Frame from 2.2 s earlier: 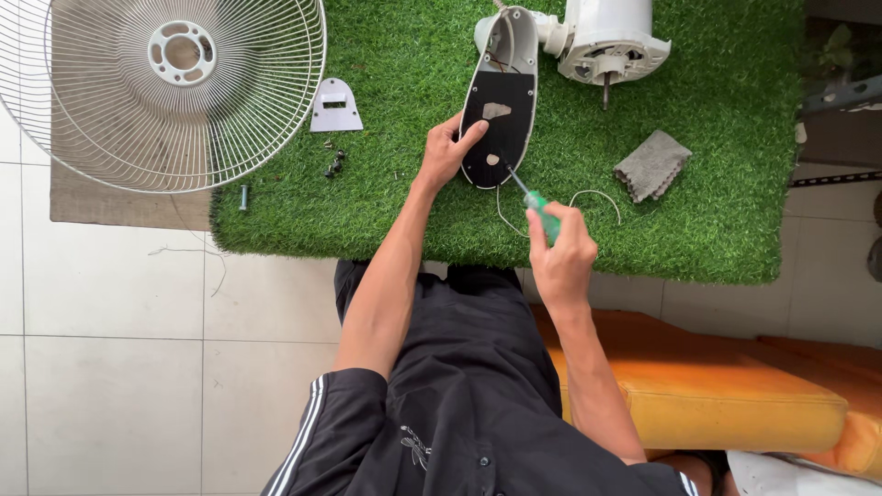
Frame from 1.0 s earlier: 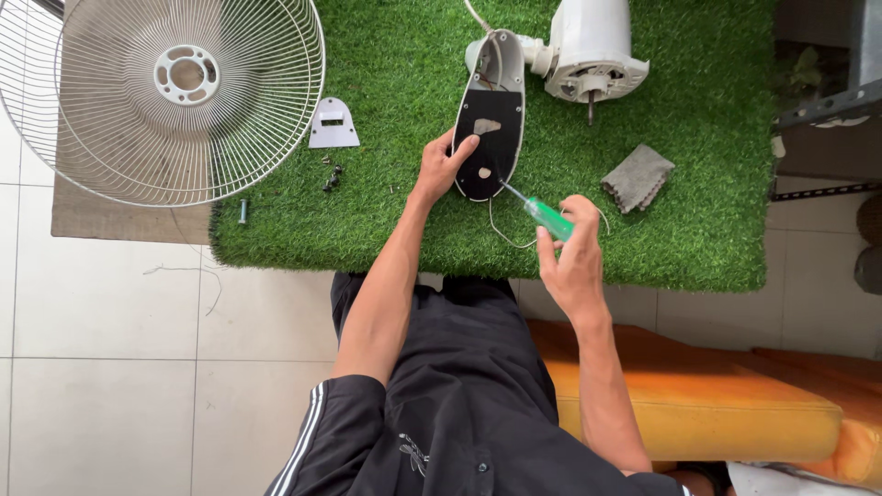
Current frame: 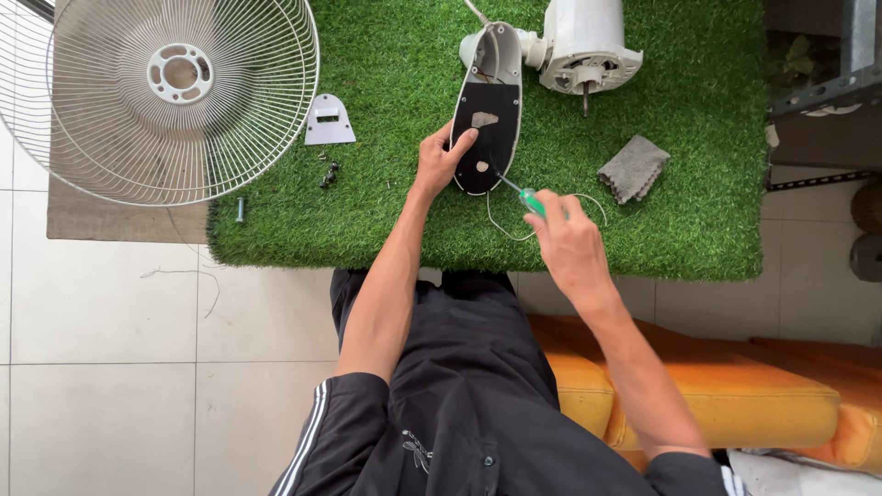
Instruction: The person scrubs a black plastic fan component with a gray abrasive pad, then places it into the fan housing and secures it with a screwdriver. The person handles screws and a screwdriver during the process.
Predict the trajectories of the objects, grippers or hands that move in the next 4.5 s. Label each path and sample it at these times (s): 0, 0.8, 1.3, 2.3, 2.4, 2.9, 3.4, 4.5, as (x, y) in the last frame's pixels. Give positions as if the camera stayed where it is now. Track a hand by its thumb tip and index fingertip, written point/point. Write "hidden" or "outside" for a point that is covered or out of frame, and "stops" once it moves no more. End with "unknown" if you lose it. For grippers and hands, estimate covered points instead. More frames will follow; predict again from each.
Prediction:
green-handled screwdriver: (526, 197) (524, 204) (528, 206) (525, 213) (529, 215) (579, 188) (448, 186) (304, 258)
left hand: (473, 133)/(472, 119) (475, 133)/(474, 118) (474, 135)/(473, 117) (474, 131)/(475, 121) (475, 129)/(474, 121) (468, 140)/(447, 119) (449, 191)/(444, 171) (310, 259)/(301, 243)
right hand: (527, 219)/(539, 200) (522, 228)/(542, 210) (531, 224)/(546, 218) (526, 236)/(543, 228) (531, 237)/(546, 229) (597, 223)/(594, 209) (449, 235)/(454, 205) (341, 163)/(338, 153)

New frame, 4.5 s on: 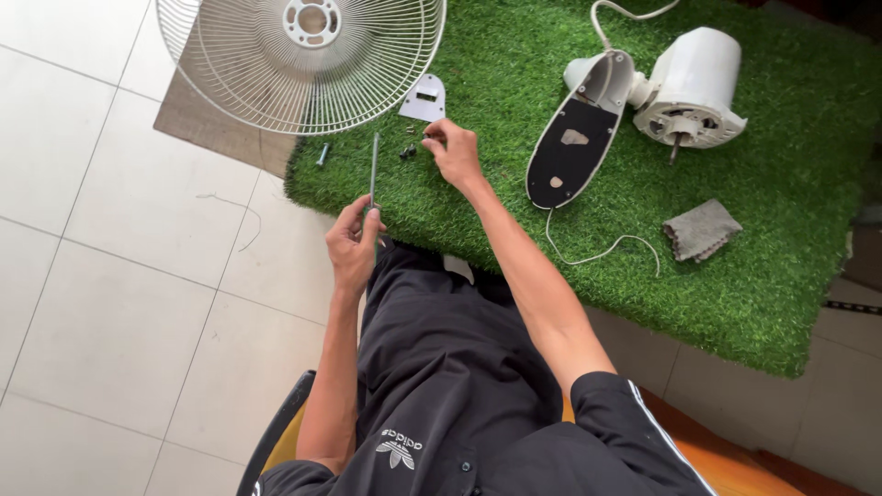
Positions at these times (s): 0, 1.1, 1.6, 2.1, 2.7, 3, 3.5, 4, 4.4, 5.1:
green-handled screwdriver: (371, 209) (473, 231) (477, 235) (484, 237) (472, 233) (464, 234) (466, 236) (473, 231) (482, 230) (494, 215)
white fan housing with black plate: (579, 132) (579, 132) (579, 132) (579, 132) (583, 137) (575, 136) (564, 130) stops
small black screw: hidden (523, 168) (522, 176) (530, 173) (512, 166) (507, 173) (512, 183) (518, 182) (522, 182) (526, 183)
left hand: (376, 212)/(372, 196) (474, 236)/(478, 220) (476, 238)/(484, 228) (479, 238)/(490, 226) (466, 233)/(477, 219) (464, 238)/(471, 222) (471, 243)/(474, 223) (476, 240)/(477, 222) (487, 234)/(484, 217) (487, 232)/(496, 209)
right hand: (427, 140)/(427, 130) (528, 173)/(526, 162) (529, 182)/(525, 171) (543, 180)/(535, 166) (579, 182)/(610, 164) (568, 177)/(585, 165) (551, 172)/(574, 154) stops

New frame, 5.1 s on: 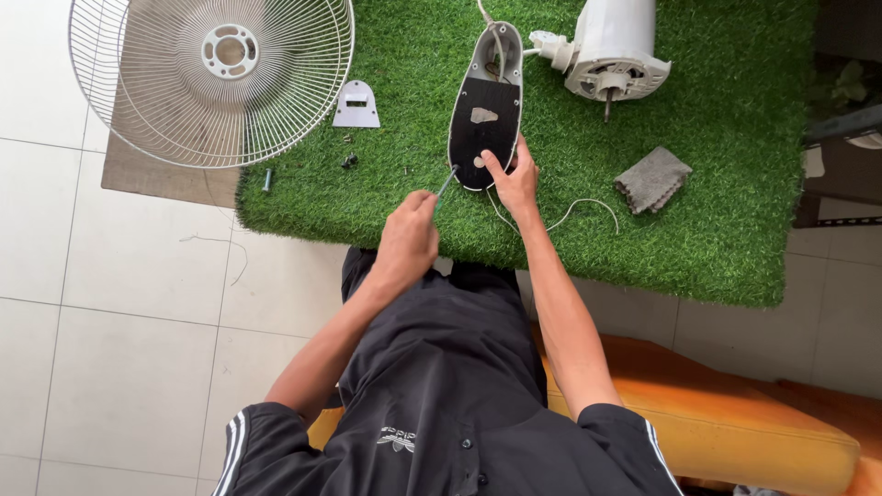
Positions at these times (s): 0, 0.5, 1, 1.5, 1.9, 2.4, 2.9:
green-handled screwdriver: (431, 205) (434, 208) (432, 203) (432, 207) (425, 203) (417, 199) (411, 202)
left hand: (428, 224)/(433, 199) (436, 219)/(442, 191) (435, 215)/(430, 196) (434, 218)/(439, 195) (417, 221)/(422, 189) (413, 203)/(414, 196) (410, 214)/(408, 194)
right hand: (483, 152)/(509, 125) (484, 154)/(508, 129) (484, 153)/(508, 127) (485, 155)/(508, 130) (485, 154)/(507, 129) (482, 145)/(502, 138) (479, 146)/(494, 137)

